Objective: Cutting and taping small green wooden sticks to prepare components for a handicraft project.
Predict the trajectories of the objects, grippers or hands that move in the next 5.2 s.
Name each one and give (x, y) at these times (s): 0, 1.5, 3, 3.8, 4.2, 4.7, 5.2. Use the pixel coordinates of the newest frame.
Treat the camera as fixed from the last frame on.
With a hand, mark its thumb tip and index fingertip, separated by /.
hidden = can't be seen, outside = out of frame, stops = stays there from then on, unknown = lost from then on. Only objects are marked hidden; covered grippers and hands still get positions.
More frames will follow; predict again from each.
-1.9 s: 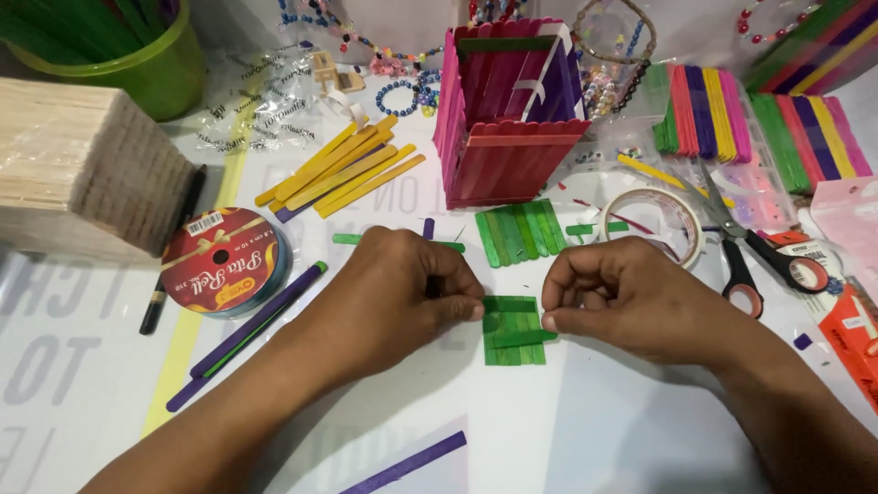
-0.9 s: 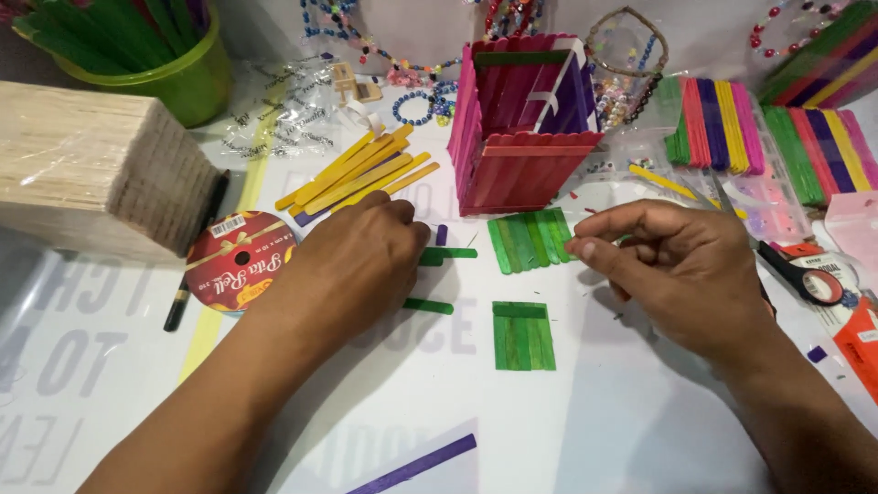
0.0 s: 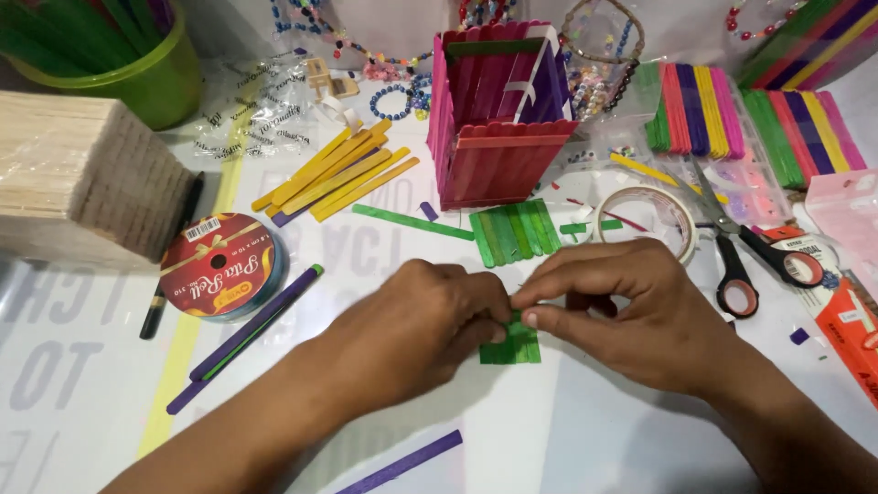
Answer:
left hand: (497, 326)/(505, 326) (474, 335)/(481, 353) (464, 323)/(492, 348) (486, 345)/(482, 358) (477, 344)/(487, 355) (477, 342)/(504, 349) (466, 321)/(522, 348)
right hand: (523, 318)/(511, 309) (527, 343)/(528, 342) (533, 327)/(542, 334) (531, 339)/(543, 343) (543, 337)/(532, 335) (533, 334)/(526, 332) (531, 332)/(527, 338)

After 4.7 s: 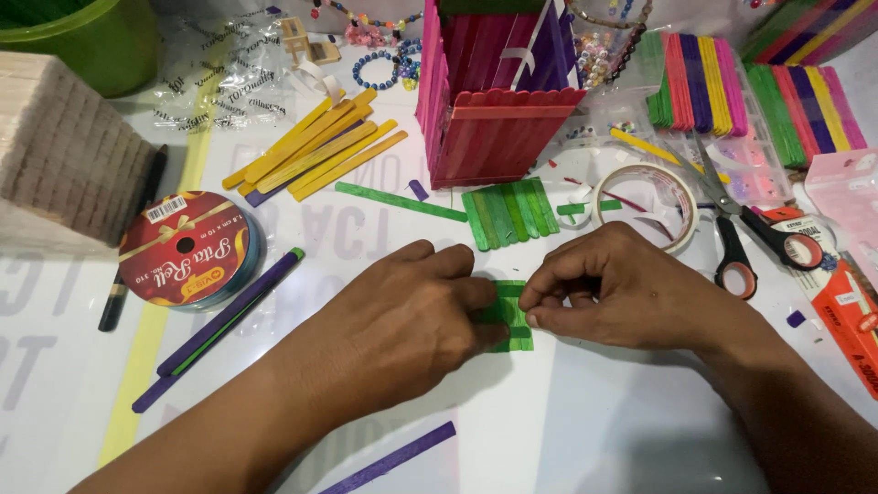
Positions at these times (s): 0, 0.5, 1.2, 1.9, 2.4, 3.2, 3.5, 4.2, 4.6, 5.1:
short green stick piece: (516, 332) (511, 333) (513, 332) (498, 331) (507, 333) (512, 331) (512, 332) (513, 332) (506, 335) (505, 332)
left hand: (470, 329)/(498, 336) (459, 307)/(518, 336) (475, 325)/(508, 337) (450, 255)/(467, 254) (474, 314)/(506, 341) (477, 310)/(505, 343) (480, 316)/(502, 343) (482, 315)/(508, 341) (478, 309)/(500, 336) (497, 336)/(483, 334)

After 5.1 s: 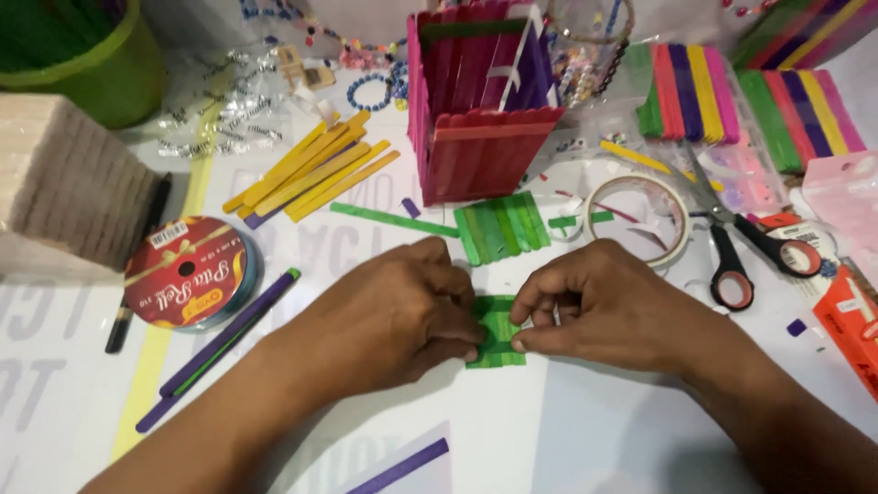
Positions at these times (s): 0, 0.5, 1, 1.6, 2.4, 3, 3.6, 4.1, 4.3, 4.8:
short green stick piece: (498, 347) (497, 346) (492, 347) (498, 327) stops
left hand: (488, 352)/(474, 350) (481, 346)/(464, 352) (452, 325)/(487, 329) (491, 341)/(460, 331) (471, 316)/(477, 322) (467, 316)/(469, 325) (463, 311)/(468, 326) (464, 309)/(468, 324) (464, 310)/(469, 326) (468, 306)/(472, 319)
right hand: (522, 343)/(517, 334) (522, 342)/(519, 336) (519, 343)/(518, 337) (516, 324)/(512, 316) stops

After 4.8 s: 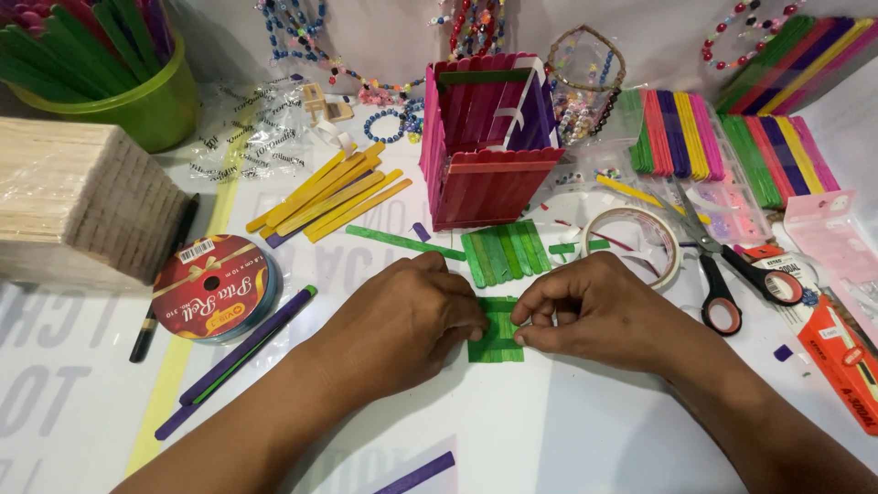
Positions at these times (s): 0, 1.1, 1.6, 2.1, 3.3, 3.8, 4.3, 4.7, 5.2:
white tape roll: (630, 247) (630, 247) (630, 247) (630, 247) (628, 221) (579, 286) (532, 281) (532, 281) (559, 277)
short green stick piece: (497, 344) (501, 343) (501, 343) (511, 291) (491, 279) (505, 304) (453, 291) (490, 285) (471, 285)
left hand: (475, 326)/(479, 338) (483, 343)/(461, 344) (486, 341)/(476, 342) (500, 297)/(496, 277) (496, 295)/(498, 283) (502, 309)/(503, 289) (490, 289)/(486, 263) (487, 288)/(475, 272) (485, 294)/(482, 284)
right hand: (518, 338)/(514, 332) (521, 343)/(518, 348) (530, 350)/(528, 356) (535, 310)/(546, 316) (665, 255)/(655, 245) (599, 318)/(611, 319) (541, 324)/(553, 331) (537, 318)/(553, 329) (537, 319)/(553, 308)

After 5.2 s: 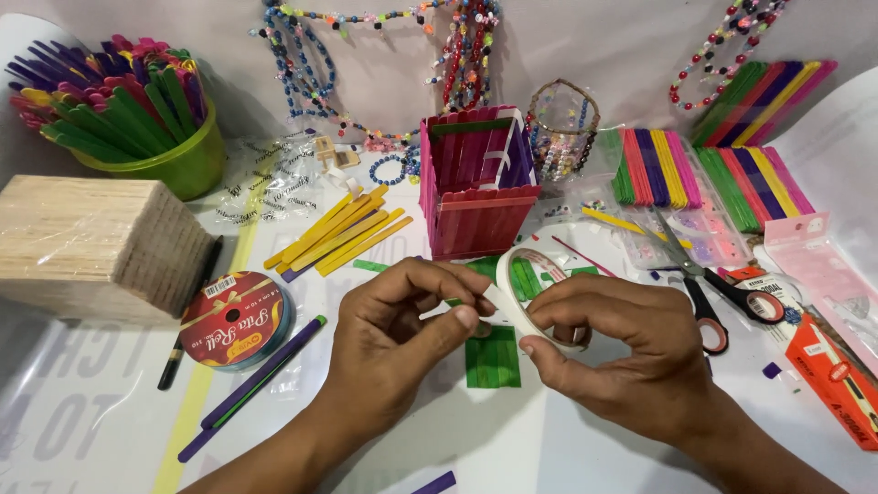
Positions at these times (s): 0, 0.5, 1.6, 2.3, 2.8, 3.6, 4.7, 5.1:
white tape roll: (540, 299) (560, 318) (610, 319) (589, 326) (589, 325) (587, 346) stops
short green stick piece: (460, 307) (492, 333) (473, 305) (493, 296) (488, 313) (513, 340) (501, 332) (492, 325)
left hand: (472, 316)/(469, 306) (505, 345)/(504, 339) (472, 311)/(459, 309) (474, 298)/(488, 291) (500, 328)/(511, 301) (511, 342)/(514, 328) (500, 350)/(481, 330) (499, 340)/(496, 305)
right hand: (522, 338)/(535, 327) (531, 339)/(558, 343) (556, 307)/(566, 313) (537, 313)/(547, 312) (534, 320)/(547, 316) (534, 341)/(539, 342) (540, 335)/(545, 332) (531, 339)/(542, 344)

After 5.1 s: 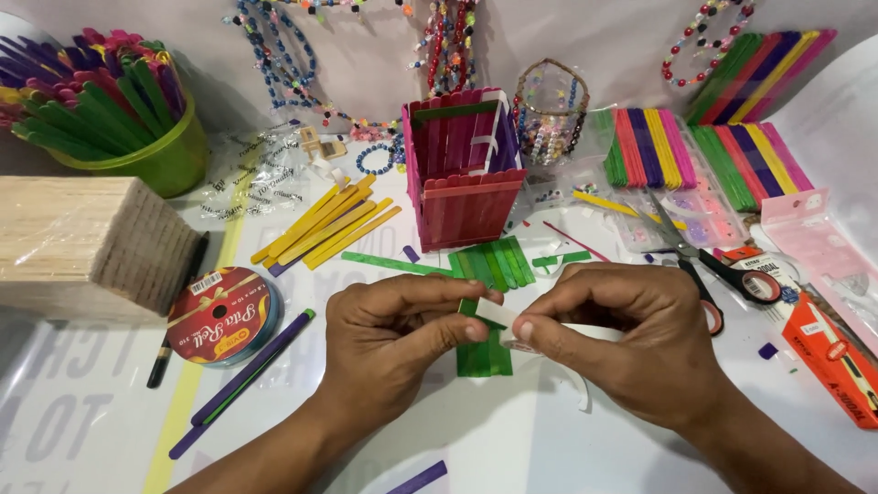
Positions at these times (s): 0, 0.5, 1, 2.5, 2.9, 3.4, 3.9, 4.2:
white tape roll: (572, 335) (569, 337) (568, 341) (578, 323) (588, 316) (592, 324) (589, 320) (576, 328)
short green stick piece: (476, 313) (475, 317) (476, 328) (494, 296) (487, 295) (489, 314) (486, 332) hidden
left hand: (483, 328)/(480, 292) (484, 332)/(483, 302) (488, 344)/(487, 313) (475, 312)/(466, 308) (465, 307)/(453, 301) (475, 328)/(466, 319) (488, 365)/(475, 331) (506, 340)/(507, 317)
right hand: (517, 326)/(528, 331) (508, 335)/(522, 339) (506, 337)/(523, 345) (513, 298)/(526, 293) (519, 304)/(531, 301) (518, 314)/(547, 327) (522, 316)/(554, 320) (515, 307)/(539, 315)

